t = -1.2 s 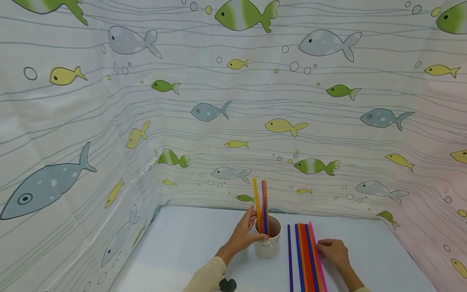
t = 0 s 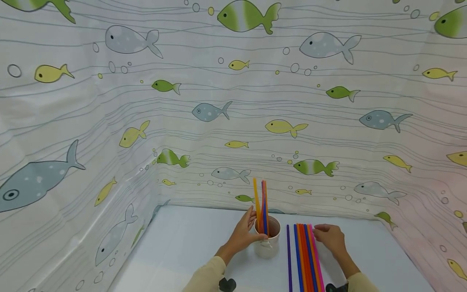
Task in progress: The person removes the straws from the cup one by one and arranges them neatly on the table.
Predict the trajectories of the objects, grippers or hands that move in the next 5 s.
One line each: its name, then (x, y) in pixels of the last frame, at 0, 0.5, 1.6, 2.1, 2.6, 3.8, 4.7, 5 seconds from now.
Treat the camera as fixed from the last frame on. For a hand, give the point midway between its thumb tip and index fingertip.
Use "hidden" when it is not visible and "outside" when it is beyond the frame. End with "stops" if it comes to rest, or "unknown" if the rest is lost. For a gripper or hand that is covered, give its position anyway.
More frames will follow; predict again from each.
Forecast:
orange straw: hidden hidden (267, 211) (267, 210) (267, 210) (282, 194) (307, 218) (313, 231)
right hand: (311, 231) (289, 208) (264, 207) (262, 208) (263, 207) (280, 183) (306, 205) (311, 218)

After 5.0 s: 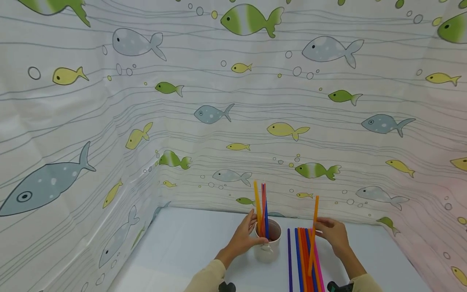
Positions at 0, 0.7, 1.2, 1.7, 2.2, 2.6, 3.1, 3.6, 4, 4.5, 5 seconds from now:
orange straw: (314, 235) (326, 254) (326, 258) (324, 261) stops
right hand: (312, 222) (322, 243) (322, 250) (320, 252) (320, 253) (321, 250) (318, 242) (305, 226) (289, 214) (271, 206) (265, 206)

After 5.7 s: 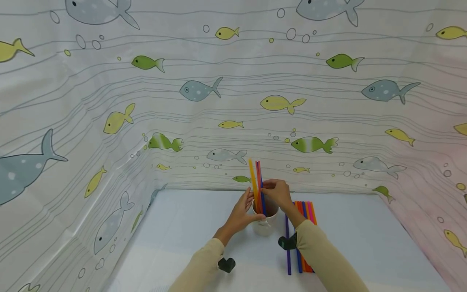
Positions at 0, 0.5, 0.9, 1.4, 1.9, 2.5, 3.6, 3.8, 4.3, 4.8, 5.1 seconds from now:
blue straw: (262, 191) (263, 190) (269, 184) (286, 170) (302, 177) (315, 202) (323, 229) (324, 232) stops
right hand: (258, 188) (259, 187) (266, 176) (284, 160) (300, 167) (314, 189) (319, 215) (320, 218) (320, 223) (320, 224) (319, 217)

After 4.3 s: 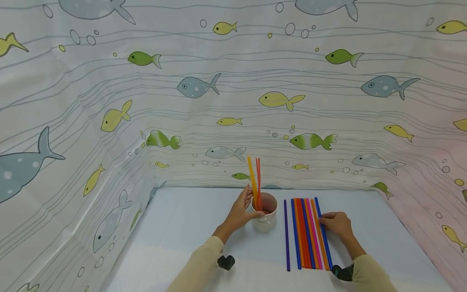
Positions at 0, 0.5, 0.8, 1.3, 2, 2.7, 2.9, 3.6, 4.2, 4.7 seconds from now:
yellow straw: (254, 185) (254, 185) (254, 185) (254, 185) (254, 185) (254, 185) (254, 185) (254, 185) (252, 185) (249, 177)
left hand: (252, 199) (252, 199) (252, 199) (251, 199) (251, 198) (245, 190) (246, 188) (250, 188) (249, 187) (246, 174)
right hand: (319, 220) (319, 221) (318, 214) (277, 198) (261, 203) stops

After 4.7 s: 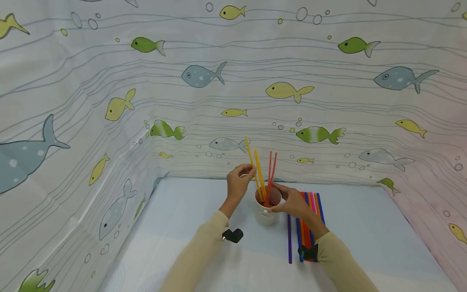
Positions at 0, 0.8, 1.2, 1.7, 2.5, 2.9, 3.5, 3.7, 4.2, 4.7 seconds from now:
yellow straw: (254, 170) (240, 165) (236, 178) (236, 193) (235, 212) (235, 214) (234, 218) (237, 219) stops
left hand: (250, 168) (236, 163) (232, 175) (232, 189) (231, 205) (232, 209) (232, 211) (232, 210) (231, 208) (235, 191)

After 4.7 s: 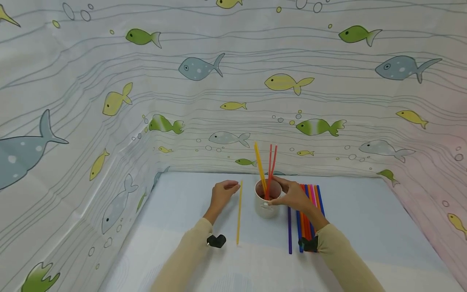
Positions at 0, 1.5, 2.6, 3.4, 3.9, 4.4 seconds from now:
yellow straw: (261, 171) (261, 171) (259, 171) (253, 162) (247, 151) (239, 156)
left hand: (235, 185) (257, 169) (254, 163) (247, 153) (241, 141) (233, 144)

